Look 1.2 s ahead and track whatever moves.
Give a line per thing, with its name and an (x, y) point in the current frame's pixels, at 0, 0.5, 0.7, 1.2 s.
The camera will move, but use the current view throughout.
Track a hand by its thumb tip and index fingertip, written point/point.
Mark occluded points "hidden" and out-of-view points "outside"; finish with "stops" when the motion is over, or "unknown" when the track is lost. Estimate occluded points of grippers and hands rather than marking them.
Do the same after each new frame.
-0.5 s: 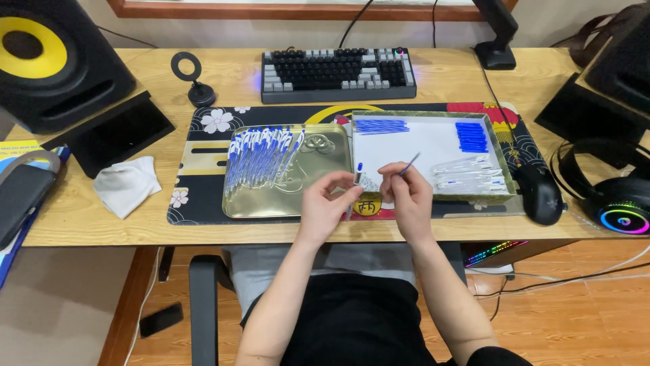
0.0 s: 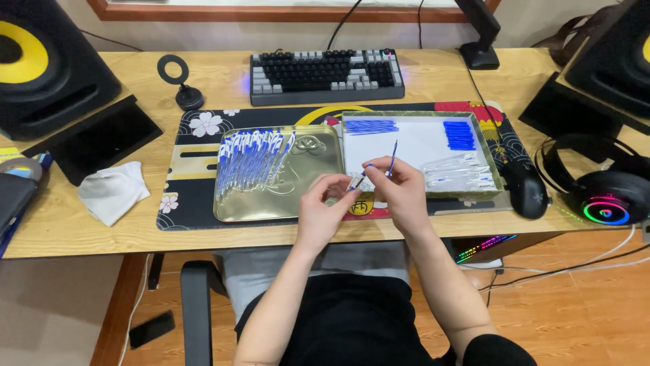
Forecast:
clear pen barrel with white clip: (354, 184) (352, 205) stops
thin blue ink refill: (392, 161) (437, 100) (443, 114) (449, 114)
small blue pen plunger: (367, 166) (414, 141) (429, 134) (458, 119)
right hand: (368, 169)/(365, 165) (438, 111)/(436, 106) (450, 122)/(453, 121) (455, 125)/(455, 120)

